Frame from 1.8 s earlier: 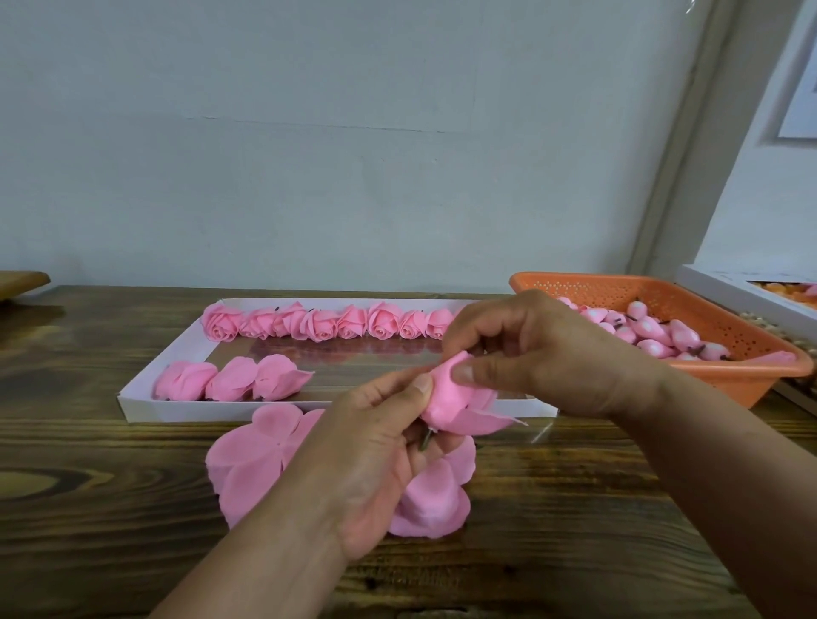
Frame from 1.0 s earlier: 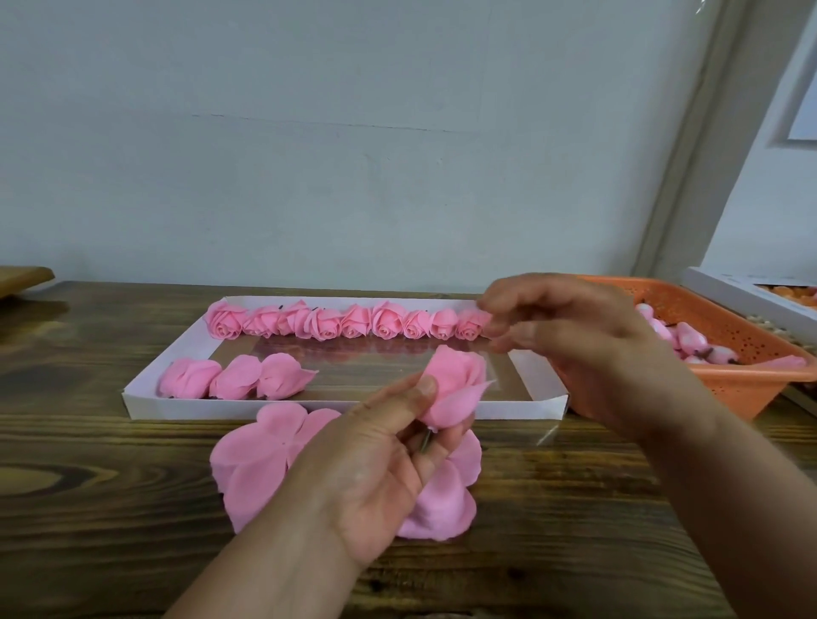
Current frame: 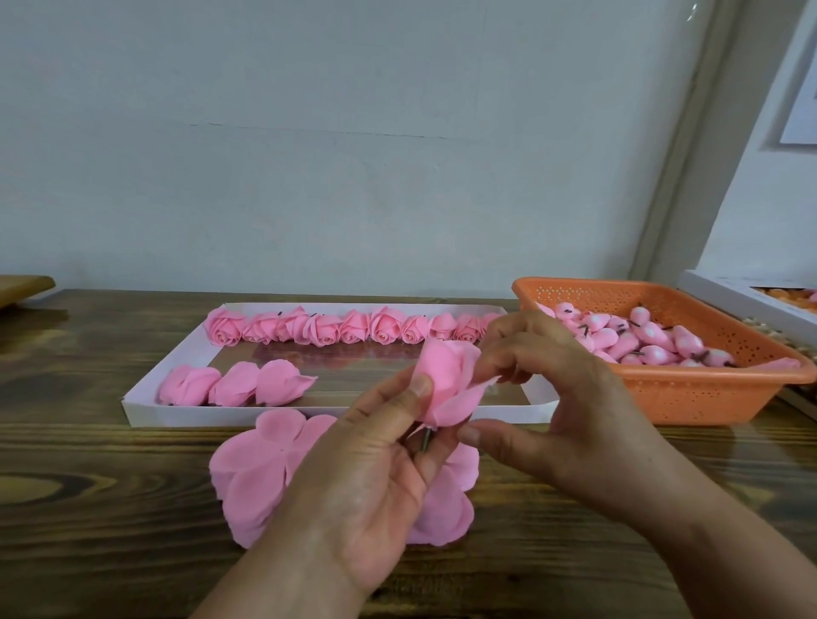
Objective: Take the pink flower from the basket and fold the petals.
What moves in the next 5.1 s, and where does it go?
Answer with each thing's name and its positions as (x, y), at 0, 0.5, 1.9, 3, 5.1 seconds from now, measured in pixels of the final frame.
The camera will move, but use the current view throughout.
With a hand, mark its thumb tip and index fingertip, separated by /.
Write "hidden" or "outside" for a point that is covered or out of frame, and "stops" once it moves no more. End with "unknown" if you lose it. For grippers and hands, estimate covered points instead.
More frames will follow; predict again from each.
pink folded foam flower: (449, 383) (454, 390) (449, 403) (424, 380) (388, 402)
left hand: (430, 383)/(448, 364) (448, 399)/(461, 376) (446, 410)/(458, 386) (441, 380)/(437, 351) (408, 347)/(440, 416)
right hand: (455, 435)/(463, 389) (450, 427)/(448, 395) (462, 354)/(475, 407) (436, 358)/(438, 333) (436, 422)/(441, 390)

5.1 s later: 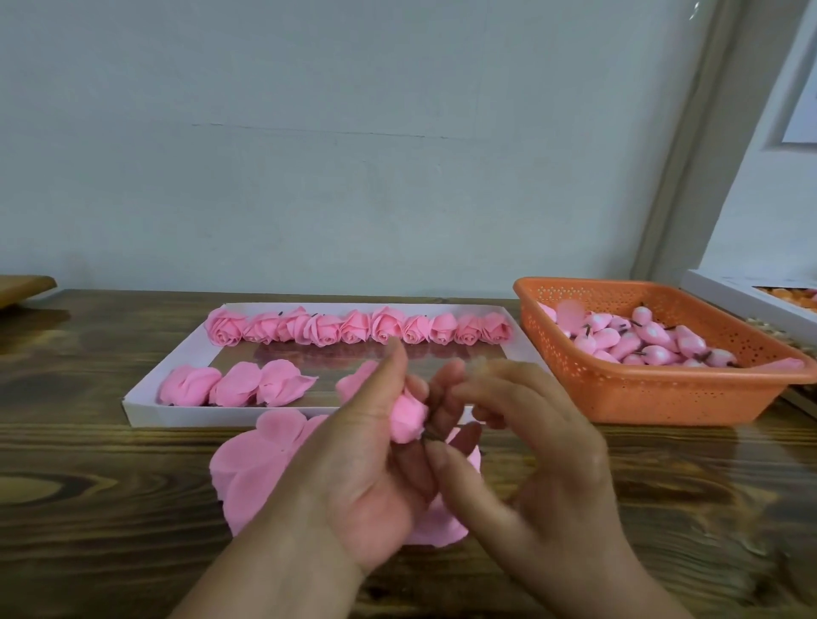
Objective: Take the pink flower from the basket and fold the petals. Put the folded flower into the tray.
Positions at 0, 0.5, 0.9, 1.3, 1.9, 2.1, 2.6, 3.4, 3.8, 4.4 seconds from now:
pink folded foam flower: (389, 402) (385, 431) (386, 421) (315, 321) hidden hidden hidden hidden hidden hidden
right hand: (438, 422)/(442, 390) (403, 455)/(400, 439) (382, 460)/(390, 441) (473, 414)/(498, 360) (472, 424)/(486, 379) (468, 424)/(482, 381) (470, 423)/(481, 381) (488, 390)/(493, 355) (645, 365)/(643, 358) (641, 367)/(649, 369)

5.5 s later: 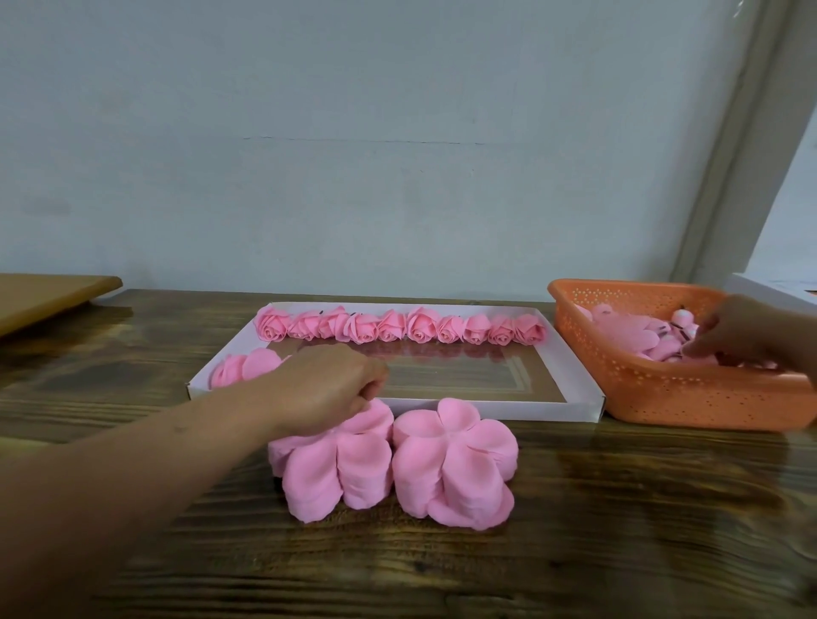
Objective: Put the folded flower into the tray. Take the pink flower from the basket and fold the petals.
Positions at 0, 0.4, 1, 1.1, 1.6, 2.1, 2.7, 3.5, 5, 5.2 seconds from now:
pink foam bud with stem: hidden (708, 334) (608, 249) (594, 259) (552, 297) (533, 318) (446, 358) (499, 341) (470, 361) (466, 367)
pink five-petal foam sheet: (334, 431) (332, 430) (382, 355) (383, 368) (350, 417) (350, 390) (415, 349) (430, 331) (452, 369) (451, 371)
pink five-petal foam sheet: hidden hidden (378, 373) (376, 392) (342, 430) (343, 415) (324, 416) stops
left hand: (363, 391)/(358, 397) (360, 413)/(358, 417) (391, 313)/(389, 314) (388, 332)/(398, 334) (378, 385)/(395, 396) (346, 343)/(345, 349) (409, 289)/(408, 296) (433, 318)/(440, 312) (471, 331)/(482, 350) (453, 351)/(466, 355)
right hand: (691, 358)/(708, 357) (690, 327)/(703, 336) (591, 247)/(596, 250) (578, 256)/(584, 257) (540, 305)/(540, 295) (520, 324)/(519, 317) (441, 371)/(430, 360) (489, 348)/(486, 353) (476, 349)/(481, 354) (476, 353)/(475, 359)

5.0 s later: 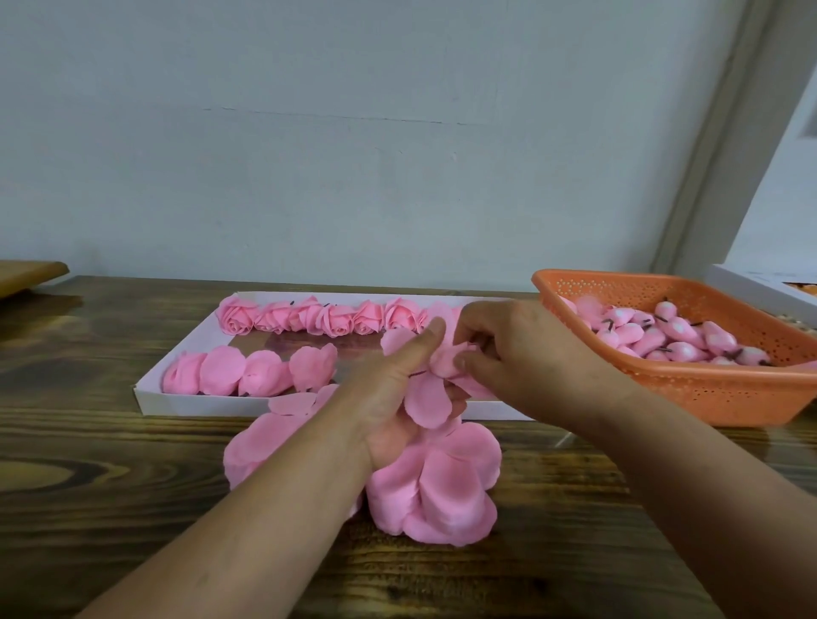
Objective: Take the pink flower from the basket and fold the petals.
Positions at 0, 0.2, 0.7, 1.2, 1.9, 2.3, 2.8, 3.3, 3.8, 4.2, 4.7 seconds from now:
pink foam bud with stem: (451, 361) (446, 367) (454, 350) (463, 352) (466, 364) (470, 366) (469, 377) (480, 369) (493, 378) (491, 366) (487, 367)
pink five-petal foam sheet: (431, 369) (430, 370) (441, 368) (454, 375) (450, 383) (455, 375) (463, 389) (477, 382) (490, 392) (490, 378) (486, 390)
left hand: (452, 328)/(463, 348) (433, 348)/(446, 353) (438, 343)/(449, 344) (457, 365)/(466, 349) (463, 364)/(472, 362) (467, 370)/(478, 373) (455, 373)/(475, 376) (438, 319)/(497, 375) (482, 377)/(495, 388) (496, 350)/(507, 373) (437, 356)/(474, 380)
right hand: (458, 347)/(463, 353) (457, 352)/(456, 359) (452, 345)/(444, 295) (463, 346)/(457, 350) (489, 374)/(466, 361) (479, 365)/(463, 356) (484, 365)/(456, 372) (484, 348)/(474, 349) (485, 355)/(483, 362) (503, 342)/(501, 350) (503, 345)/(502, 354)

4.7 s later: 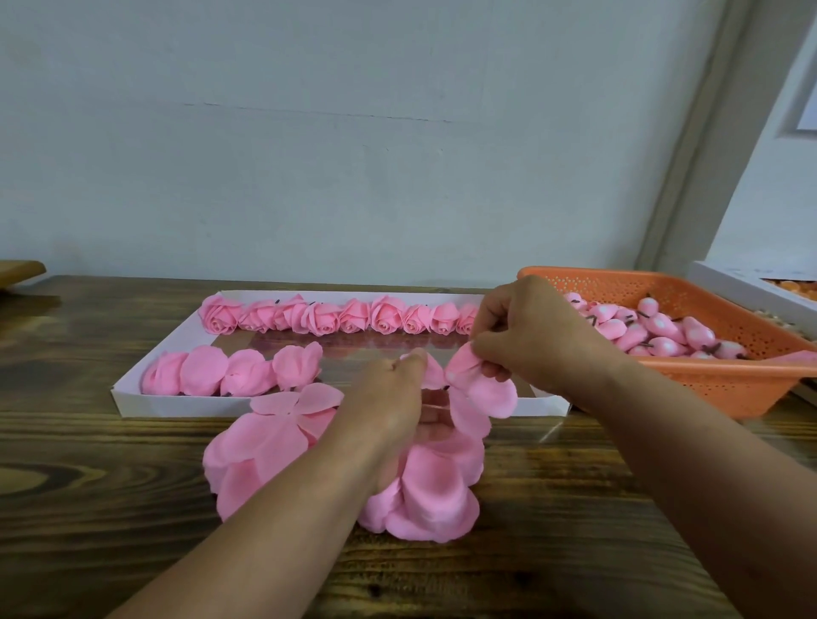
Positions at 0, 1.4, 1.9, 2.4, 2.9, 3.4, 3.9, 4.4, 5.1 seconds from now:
pink foam bud with stem: (470, 364) (447, 396) (446, 386) (445, 394) (453, 374) (458, 365) (459, 371) (463, 384) (459, 385)
pink five-petal foam sheet: (468, 387) (461, 408) (457, 397) (456, 408) (454, 387) (460, 383) (462, 393) (469, 411) (468, 414)
left hand: (420, 353)/(456, 377) (433, 306)/(485, 341) (430, 358)/(461, 375) (432, 311)/(483, 367) (451, 383)/(464, 372) (464, 380)/(463, 370) (474, 391)/(476, 380) (488, 405)/(481, 394) (483, 399)/(474, 391)
right hand: (486, 342)/(484, 351) (449, 363)/(421, 365) (459, 363)/(441, 372) (442, 370)/(421, 372) (463, 356)/(457, 354) (480, 352)/(460, 336) (457, 374)/(450, 365) (450, 368)/(475, 378) (458, 366)/(471, 376)

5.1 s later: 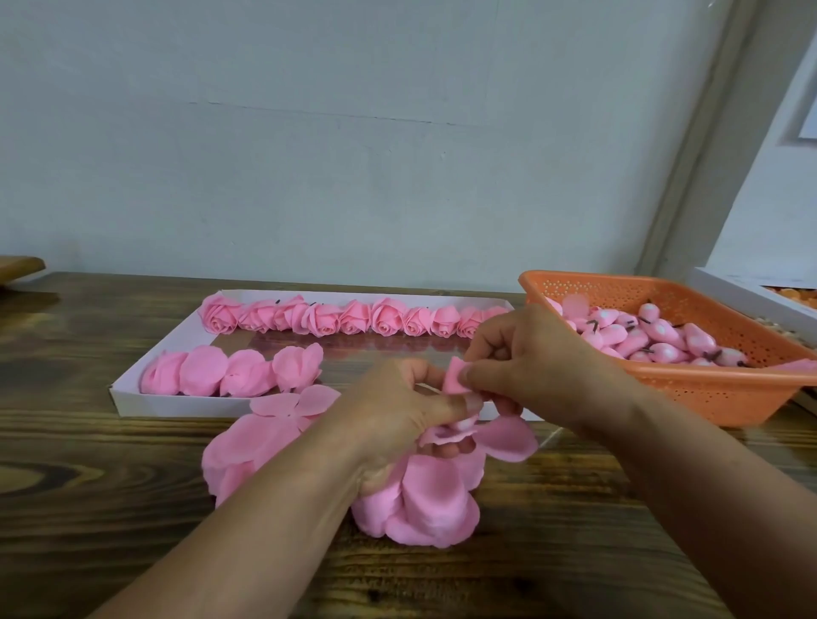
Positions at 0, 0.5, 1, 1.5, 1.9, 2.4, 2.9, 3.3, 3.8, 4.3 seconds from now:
pink foam bud with stem: (461, 389) (488, 361) (480, 384) (474, 385) (473, 365) (474, 367) (470, 372) (476, 379) (484, 382) (471, 381)
pink five-petal foam sheet: (470, 419) (490, 379) (487, 398) (479, 399) (475, 379) (476, 381) (475, 391) (482, 406) (490, 406) (476, 412)
left hand: (485, 404)/(475, 396) (460, 409)/(481, 376) (481, 385)/(472, 384) (462, 369)/(454, 365) (471, 373)/(469, 351) (478, 376)/(488, 355) (484, 373)/(492, 369) (502, 394)/(502, 390) (498, 401)/(510, 399) (491, 398)/(501, 392)
right hand: (460, 370)/(474, 381) (493, 342)/(503, 356) (497, 363)/(499, 372) (480, 366)/(491, 385) (479, 341)/(487, 363) (476, 348)/(491, 368) (470, 349)/(481, 356) (463, 349)/(489, 363) (468, 354)/(491, 359) (466, 375)/(482, 365)

